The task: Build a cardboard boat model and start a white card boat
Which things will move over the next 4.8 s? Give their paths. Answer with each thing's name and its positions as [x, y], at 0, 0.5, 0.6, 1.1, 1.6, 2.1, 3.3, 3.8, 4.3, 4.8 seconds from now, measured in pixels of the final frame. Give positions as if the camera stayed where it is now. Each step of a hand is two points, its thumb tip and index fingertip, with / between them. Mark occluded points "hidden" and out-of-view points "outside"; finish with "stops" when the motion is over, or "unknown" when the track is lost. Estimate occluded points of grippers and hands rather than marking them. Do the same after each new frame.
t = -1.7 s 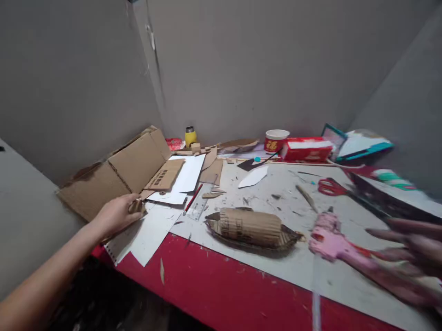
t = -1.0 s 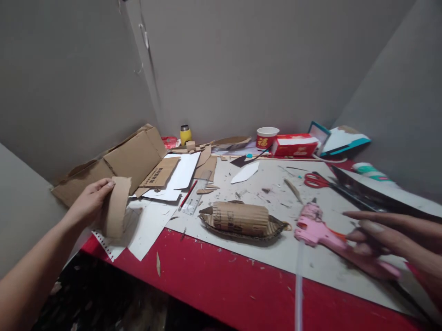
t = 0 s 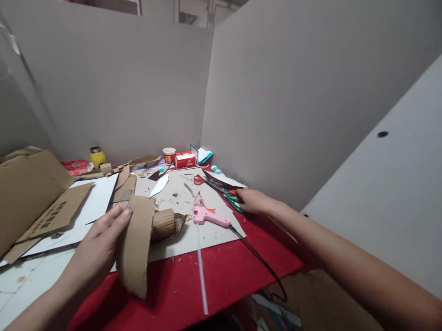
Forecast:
long brown cardboard strip: [137, 244] [81, 260] [74, 261] [48, 279] hidden [32, 295] hidden [0, 263] [9, 271] [9, 271]
large scissors with green and orange handles: [228, 196] [239, 196] [238, 194] [212, 232] [188, 233] [182, 242] [158, 248] [139, 256] [201, 222] [210, 229]
small rectangular cardboard piece: hidden hidden hidden hidden hidden hidden [120, 215] [122, 205] [123, 200] [115, 191]
left hand: [135, 213]/[140, 207] [128, 216]/[128, 208] [126, 216]/[126, 205] [119, 221]/[120, 203] [113, 222]/[115, 203] [118, 228]/[119, 204] [105, 231]/[105, 192] [55, 221]/[55, 205] [123, 210]/[121, 205] [116, 188]/[116, 187]
right hand: [239, 205]/[236, 200] [240, 202]/[248, 205] [240, 203]/[252, 208] [218, 256]/[201, 216] [192, 260]/[183, 226] [182, 263]/[181, 243] [153, 262]/[170, 261] [136, 258]/[160, 283] [200, 218]/[203, 243] [213, 243]/[211, 246]

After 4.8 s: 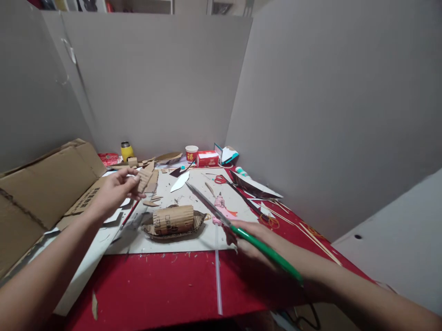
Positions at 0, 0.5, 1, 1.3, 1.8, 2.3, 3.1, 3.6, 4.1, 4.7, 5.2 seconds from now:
large scissors with green and orange handles: [233, 228] [223, 247] [214, 252] [214, 255] [219, 285] [258, 211] [252, 210] stops
pink hot glue gun: [222, 211] [222, 211] [222, 211] [222, 211] [222, 211] [222, 211] [226, 215] [225, 213] [217, 221] [204, 237] [197, 236]
small rectangular cardboard piece: [142, 180] [174, 215] [166, 218] [164, 221] [126, 224] [152, 206] [183, 235] [179, 229] [180, 235] [180, 256] [178, 255]
left hand: [143, 178]/[143, 177] [171, 218]/[166, 213] [163, 223]/[161, 220] [160, 227]/[158, 224] [123, 235]/[128, 230] [148, 214]/[145, 205] [165, 248]/[175, 245] [167, 247]/[176, 242] [167, 258]/[177, 253] [167, 274]/[176, 266] [166, 272]/[174, 266]
right hand: [235, 242]/[231, 246] [219, 271]/[213, 249] [209, 272]/[212, 259] [207, 272]/[223, 268] [217, 312]/[233, 293] [256, 216]/[261, 213] [238, 222]/[237, 220] [240, 224]/[236, 223] unknown

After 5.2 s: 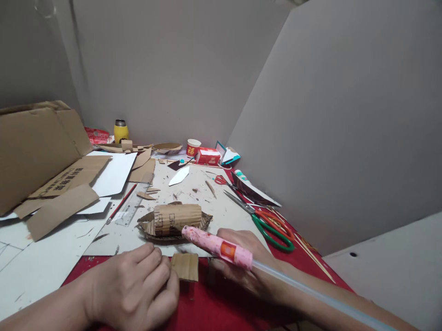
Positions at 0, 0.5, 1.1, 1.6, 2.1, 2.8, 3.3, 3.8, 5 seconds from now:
pink hot glue gun: [218, 248] [224, 249] [222, 250] [239, 229] [252, 216] [249, 219] stops
small rectangular cardboard piece: [185, 267] [184, 264] [185, 263] [182, 247] [180, 237] [179, 230] [179, 226] [180, 224] [176, 226]
left hand: [172, 292]/[178, 280] [172, 286]/[177, 276] [172, 286]/[177, 274] [171, 275]/[175, 264] [169, 267]/[176, 255] [167, 254]/[177, 245] [166, 249]/[177, 239] [161, 241]/[176, 224] [178, 221]/[162, 192]

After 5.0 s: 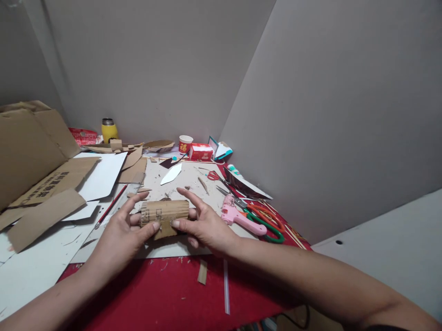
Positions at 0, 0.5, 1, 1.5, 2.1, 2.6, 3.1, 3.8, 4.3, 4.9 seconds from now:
cardboard boat model: [165, 217] [164, 221] [164, 225] [161, 223] [141, 246] [136, 256] [142, 249] [149, 239] [155, 224] [156, 220]
small rectangular cardboard piece: [165, 228] [164, 233] [164, 233] [154, 221] [116, 223] [108, 234] [121, 227] [135, 219] stops
small tapered cardboard tab: hidden hidden hidden hidden [172, 226] [165, 241] [177, 257] [173, 227] [168, 229] [170, 232]
left hand: [165, 224]/[150, 194] [146, 211]/[138, 194] [132, 228]/[122, 216] [136, 223]/[140, 221] [129, 223]/[154, 210] [132, 244]/[153, 229] unknown
right hand: [172, 223]/[178, 189] [177, 221]/[180, 193] [196, 210]/[193, 206] [193, 238]/[183, 235] [182, 296]/[179, 291] [197, 260]/[186, 241] [187, 274]/[190, 263] [177, 234]/[185, 232] [172, 237]/[181, 234] [176, 241]/[184, 236]

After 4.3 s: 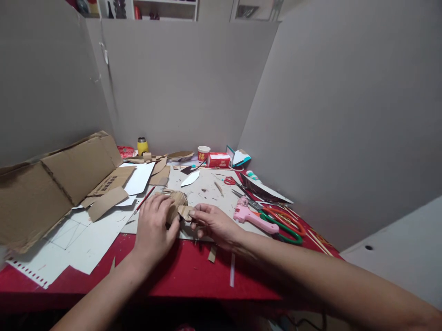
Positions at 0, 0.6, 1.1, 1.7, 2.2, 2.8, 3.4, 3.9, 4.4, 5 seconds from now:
cardboard boat model: [176, 207] [177, 206] [175, 210] [171, 217] [171, 217] [171, 217] [175, 217] stops
small rectangular cardboard piece: [163, 204] [163, 204] [163, 204] [163, 204] [163, 204] [163, 204] hidden hidden hidden [172, 202]
small tapered cardboard tab: [185, 212] [187, 213] [205, 214] [183, 285] [204, 159] hidden hidden hidden hidden hidden
left hand: [176, 215]/[176, 203] [174, 214]/[177, 207] [175, 213]/[173, 203] [129, 199]/[131, 195] [151, 216]/[160, 204] [159, 221]/[160, 201] [164, 217]/[171, 199] [165, 212]/[172, 201] stops
right hand: [187, 214]/[194, 216] [189, 214]/[196, 216] [209, 218]/[213, 219] [193, 284]/[196, 279] [210, 162]/[215, 165] [145, 174]/[137, 174] [184, 199]/[171, 190] [181, 203]/[170, 201] [183, 201]/[173, 204] [188, 204]/[175, 193]

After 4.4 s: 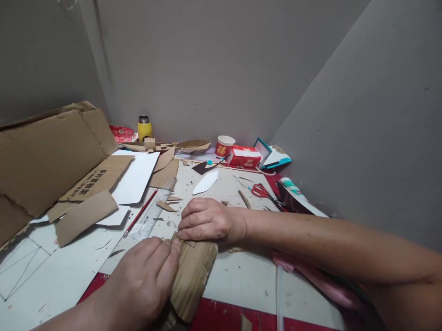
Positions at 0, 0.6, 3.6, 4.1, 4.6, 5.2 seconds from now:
long brown cardboard strip: [86, 217] [86, 217] [163, 324] [169, 321] [174, 308] [173, 293]
large scissors with green and orange handles: [278, 203] [278, 203] [337, 246] outside [328, 224] [325, 190]
cardboard boat model: [189, 276] [184, 269] [221, 303] stops
left hand: [170, 264]/[185, 248] [167, 258]/[182, 238] unknown
right hand: [199, 246]/[180, 241] [204, 239]/[184, 217] [371, 285]/[368, 275] outside outside/[331, 280] [321, 210]/[306, 216]

